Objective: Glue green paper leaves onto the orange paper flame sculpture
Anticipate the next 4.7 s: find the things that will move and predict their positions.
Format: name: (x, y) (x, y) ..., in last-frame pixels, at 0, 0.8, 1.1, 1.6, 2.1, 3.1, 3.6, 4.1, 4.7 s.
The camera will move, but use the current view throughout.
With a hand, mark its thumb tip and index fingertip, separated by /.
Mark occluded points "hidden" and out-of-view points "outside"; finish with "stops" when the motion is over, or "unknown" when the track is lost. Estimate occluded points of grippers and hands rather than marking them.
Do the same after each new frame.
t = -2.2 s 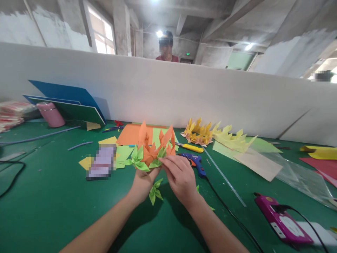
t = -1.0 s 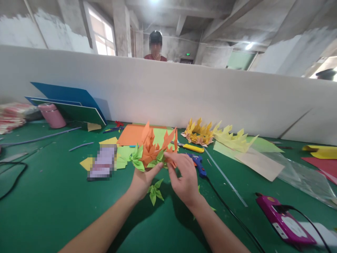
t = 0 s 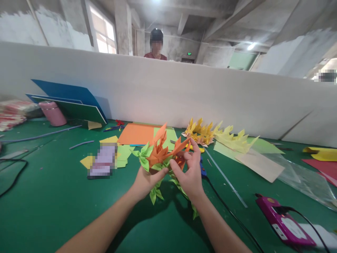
orange paper flame sculpture: (166, 150) (170, 146) (169, 147) (168, 148) (167, 147) (169, 145) (169, 144) (172, 144) (173, 144)
green paper leaf cluster: (163, 165) (167, 162) (166, 162) (166, 163) (164, 163) (168, 164) (169, 164) stops
left hand: (170, 168)/(169, 157) (168, 164)/(166, 155) (165, 163)/(164, 155) (164, 162)/(163, 155) (163, 162)/(163, 155) (148, 149)/(153, 148) (148, 148)/(153, 146) (153, 152)/(154, 152) (152, 151)/(156, 149)

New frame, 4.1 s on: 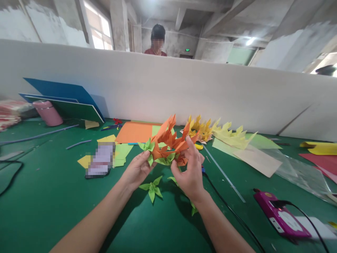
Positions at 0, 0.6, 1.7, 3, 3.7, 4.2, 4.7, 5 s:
orange paper flame sculpture: (170, 142) (170, 142) (153, 143) (156, 144) (157, 144) (159, 144) (155, 142) (156, 142)
green paper leaf cluster: (167, 160) (167, 159) (137, 149) (138, 146) (138, 146) (139, 146) (136, 145) (136, 145)
blue hot glue gun: (203, 169) (203, 169) (195, 159) (187, 154) (184, 157) (186, 157) (184, 159) (185, 160)
left hand: (151, 151)/(152, 150) (149, 150)/(153, 147) (153, 153)/(151, 145) (156, 155)/(149, 151) (157, 154)/(149, 151) (157, 155)/(150, 150) (154, 153)/(146, 150) (154, 154)/(145, 151)
right hand: (176, 160)/(186, 137) (176, 159)/(187, 137) (196, 153)/(200, 149) (186, 161)/(184, 169) (182, 164)/(190, 173) (182, 164)/(188, 172) stops

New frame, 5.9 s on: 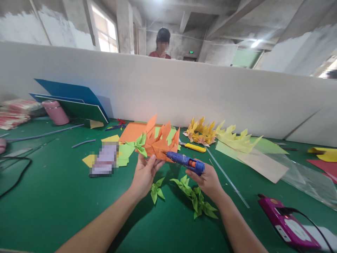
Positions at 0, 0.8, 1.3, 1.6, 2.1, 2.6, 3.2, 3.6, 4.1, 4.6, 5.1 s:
orange paper flame sculpture: (160, 143) (159, 143) (160, 145) (160, 144) (159, 144) (154, 143) (145, 136) (139, 136) (149, 138) (152, 140) (155, 141)
green paper leaf cluster: (140, 145) (140, 146) (140, 147) (141, 146) (140, 145) (138, 151) (126, 146) (125, 147) (131, 146) (134, 145) (136, 147)
blue hot glue gun: (189, 162) (189, 161) (188, 161) (190, 161) (194, 160) (197, 147) (192, 157) (187, 161) (192, 164) stops
left hand: (157, 154)/(150, 148) (158, 155)/(150, 152) (158, 155)/(151, 150) (157, 155)/(151, 148) (156, 153)/(150, 149) (158, 154)/(154, 156) (150, 149)/(146, 147) (149, 150)/(143, 159) (152, 152)/(145, 160) (154, 153)/(147, 160) (156, 155)/(151, 158)
right hand: (184, 169)/(192, 174) (185, 167)/(190, 172) (185, 167)/(191, 172) (186, 166)/(191, 172) (185, 167)/(189, 171) (194, 154)/(191, 158) (195, 159)/(200, 161) (186, 163)/(185, 163) (153, 194)/(151, 189) (154, 197)/(152, 188) (167, 186)/(162, 187)

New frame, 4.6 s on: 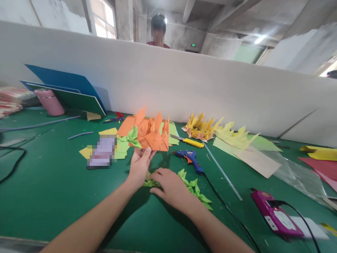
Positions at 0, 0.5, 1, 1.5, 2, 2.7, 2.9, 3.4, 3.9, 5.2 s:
orange paper flame sculpture: (150, 134) (154, 135) (160, 134) (161, 135) (162, 136) (167, 139) (168, 139) (168, 139) (169, 141) (150, 141)
green paper leaf cluster: (132, 138) (134, 139) (141, 141) (141, 142) (142, 142) (146, 144) (146, 144) (146, 144) (144, 140) (126, 141)
green paper leaf cluster: (150, 181) (158, 179) (162, 148) (161, 149) (160, 151) (163, 156) (164, 156) (164, 156) (163, 153) (136, 148)
long translucent glue stick: (223, 171) (223, 171) (223, 171) (223, 171) (223, 171) (223, 171) (223, 171) (223, 171) hidden (201, 159)
left hand: (152, 147)/(145, 153) (154, 148)/(149, 151) (161, 154)/(157, 146) (163, 155)/(158, 146) (166, 155)/(163, 149) (169, 159)/(169, 149) (169, 159)/(169, 149) (170, 159)/(170, 149) (164, 154)/(160, 153) (145, 154)/(135, 147)
right hand: (151, 188)/(149, 180) (164, 179)/(160, 180) (171, 155)/(162, 151) (170, 155)/(160, 151) (172, 155)/(161, 152) (173, 152)/(167, 152) (173, 152)/(167, 153) (172, 152)/(167, 153) (184, 150)/(175, 147) (192, 161)/(199, 165)

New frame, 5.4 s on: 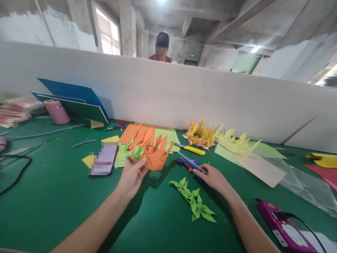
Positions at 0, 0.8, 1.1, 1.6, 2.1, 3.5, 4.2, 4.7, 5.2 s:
orange paper flame sculpture: (150, 150) (160, 172) (160, 169) (162, 170) (160, 164) (158, 166) stops
green paper leaf cluster: (136, 153) (154, 149) (154, 148) (152, 151) (153, 147) stops
blue hot glue gun: (190, 164) (190, 164) (190, 164) (192, 165) (192, 150) (163, 167) (152, 164) (137, 164) (134, 163)
long translucent glue stick: (203, 169) (204, 166) (206, 167) (203, 173) (208, 149) (226, 147) (249, 141) (234, 121) (232, 116)
left hand: (147, 159)/(137, 151) (152, 164)/(142, 154) (150, 185)/(165, 183) (150, 185)/(161, 180) (169, 186)/(178, 181) (176, 165)/(186, 170) (175, 161)/(186, 169) (175, 160)/(186, 166) (175, 160)/(185, 162)
right hand: (194, 169)/(199, 174) (199, 163)/(206, 172) (200, 163)/(204, 171) (193, 171)/(195, 173) (200, 161)/(204, 161) (235, 149)/(225, 144) (199, 157)/(200, 164) (192, 147)/(195, 156) (190, 146)/(194, 153)

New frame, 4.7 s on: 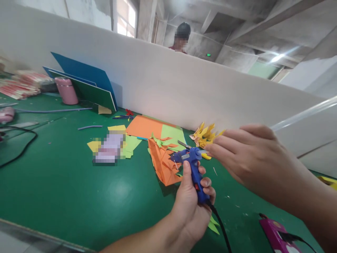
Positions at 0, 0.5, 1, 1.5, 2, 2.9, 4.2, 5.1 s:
long translucent glue stick: (276, 127) (275, 121) (270, 124) (269, 124) (268, 124) (270, 123) (282, 140) (278, 178)
left hand: (185, 159)/(198, 167) (186, 159)/(197, 163) (186, 159)/(199, 166) (186, 158)/(198, 165) (185, 157)/(197, 164) (184, 160)/(195, 164) (187, 154)/(196, 159) (193, 159)/(202, 164)
right hand: (217, 149)/(214, 160) (213, 147)/(212, 155) (213, 148)/(211, 154) (210, 146)/(209, 153) (208, 145)/(206, 151) (208, 147)/(207, 154) (209, 151)/(193, 142) (201, 181)/(200, 172)

